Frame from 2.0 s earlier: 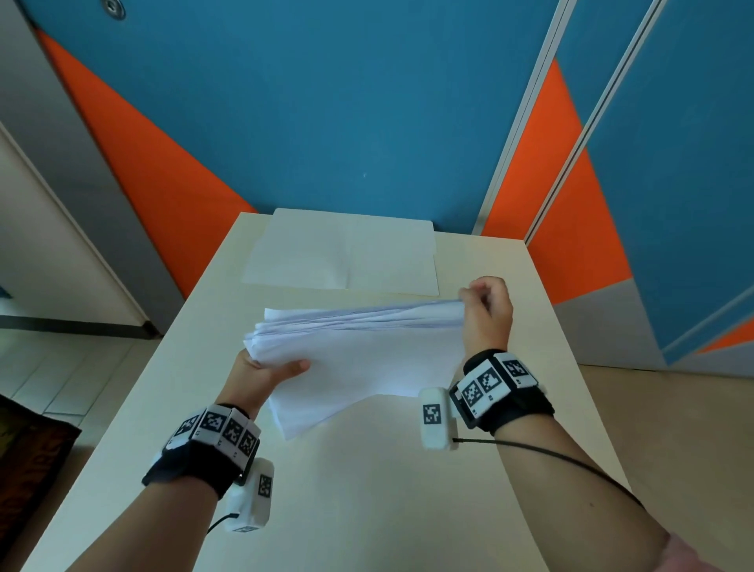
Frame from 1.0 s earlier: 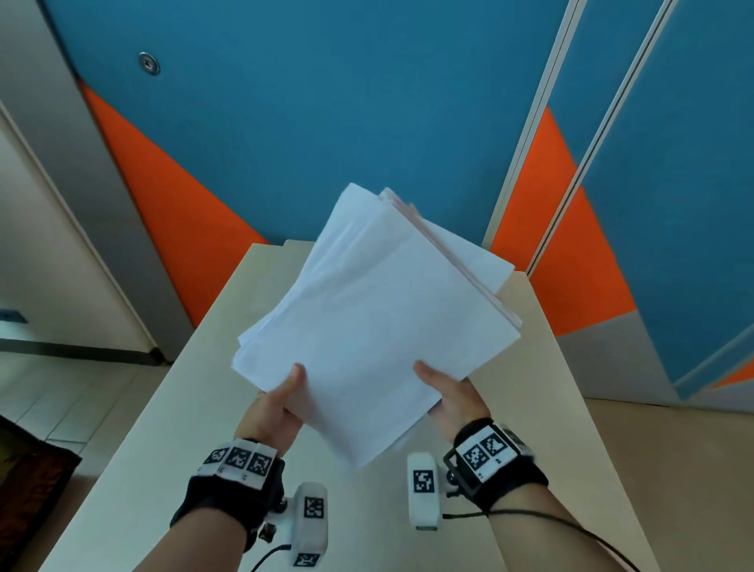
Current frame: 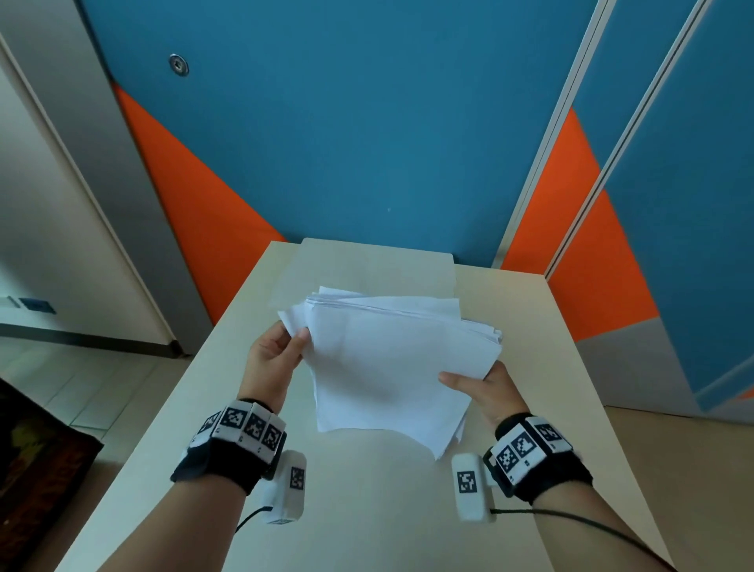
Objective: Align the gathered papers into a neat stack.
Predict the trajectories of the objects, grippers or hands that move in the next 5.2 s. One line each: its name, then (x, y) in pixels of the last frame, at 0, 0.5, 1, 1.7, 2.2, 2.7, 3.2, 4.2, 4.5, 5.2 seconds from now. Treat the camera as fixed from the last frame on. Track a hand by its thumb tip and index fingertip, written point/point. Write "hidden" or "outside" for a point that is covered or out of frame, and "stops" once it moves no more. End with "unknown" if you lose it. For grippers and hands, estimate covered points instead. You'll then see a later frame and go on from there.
stack of white papers: (394, 366) (391, 368) (389, 361) (394, 366) (394, 376) (400, 384) (379, 348) (379, 338) (383, 393) (392, 332)
left hand: (308, 329)/(315, 320) (298, 297)/(326, 295) (349, 329)/(322, 313) (322, 293)/(319, 301) (363, 366)/(355, 339) (360, 395)/(361, 356) (323, 337)/(324, 335) (320, 332)/(326, 322) (334, 390)/(323, 371) (322, 363)/(303, 351)
right hand: (440, 379)/(444, 361) (434, 384)/(443, 352) (442, 347)/(454, 324) (481, 309)/(489, 317) (432, 382)/(442, 349) (438, 399)/(450, 370) (450, 386)/(454, 379) (451, 347)/(459, 344) (438, 405)/(448, 393) (442, 336)/(447, 323)

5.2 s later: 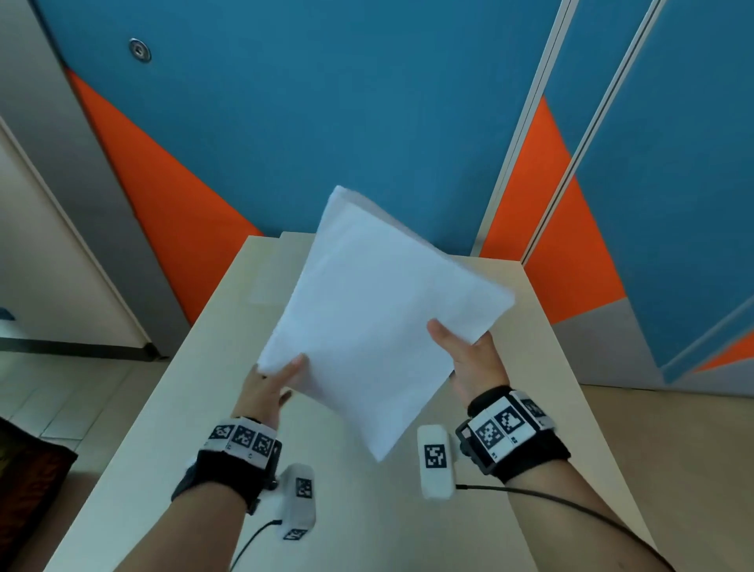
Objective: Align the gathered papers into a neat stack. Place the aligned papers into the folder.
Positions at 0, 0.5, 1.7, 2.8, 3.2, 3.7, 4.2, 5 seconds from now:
stack of white papers: (377, 321) (378, 356) (381, 356) (387, 315) (400, 306) (404, 315) (416, 339) (436, 415)
cream file folder: (286, 267) (286, 267) (286, 267) (286, 267) (286, 267) (338, 247) (347, 291) (369, 424)
left hand: (308, 355)/(287, 345) (343, 337)/(334, 322) (351, 367)/(346, 341) (333, 336)/(337, 353) (283, 290)/(265, 298) (285, 294)/(263, 301) (254, 345)/(243, 348) (216, 465)/(217, 469)
right hand: (428, 322)/(431, 309) (420, 344)/(426, 335) (414, 369)/(423, 351) (427, 346)/(423, 348) (431, 328)/(430, 333) (432, 342)/(429, 342) (452, 370)/(449, 372) (481, 449)/(483, 453)

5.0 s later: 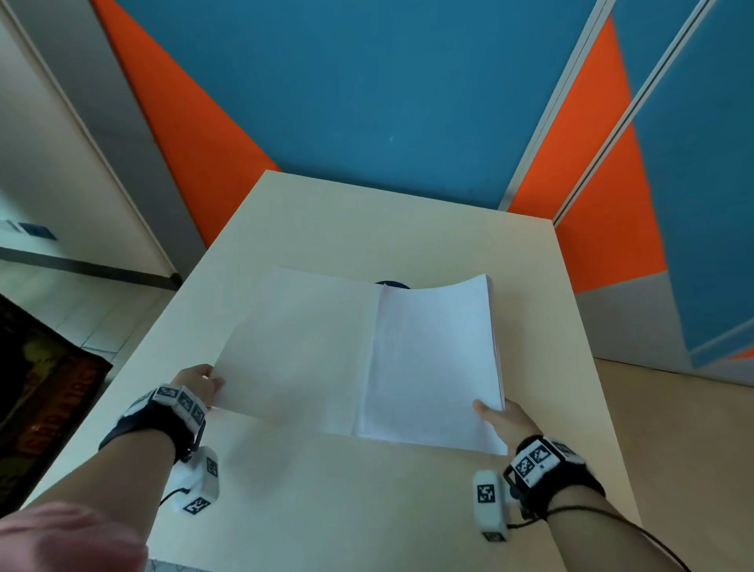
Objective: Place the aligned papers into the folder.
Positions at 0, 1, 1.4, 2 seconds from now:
stack of white papers: (432, 363) (428, 366) (431, 455) hidden
cream file folder: (353, 359) hidden (453, 369) (442, 373)
left hand: (217, 383)/(216, 387) (247, 291)/(282, 313) (384, 400)/(396, 377) (382, 416)/(384, 378)
right hand: (473, 400)/(476, 405) (486, 412)/(494, 384) (477, 416)/(470, 421) (480, 437)/(489, 407)

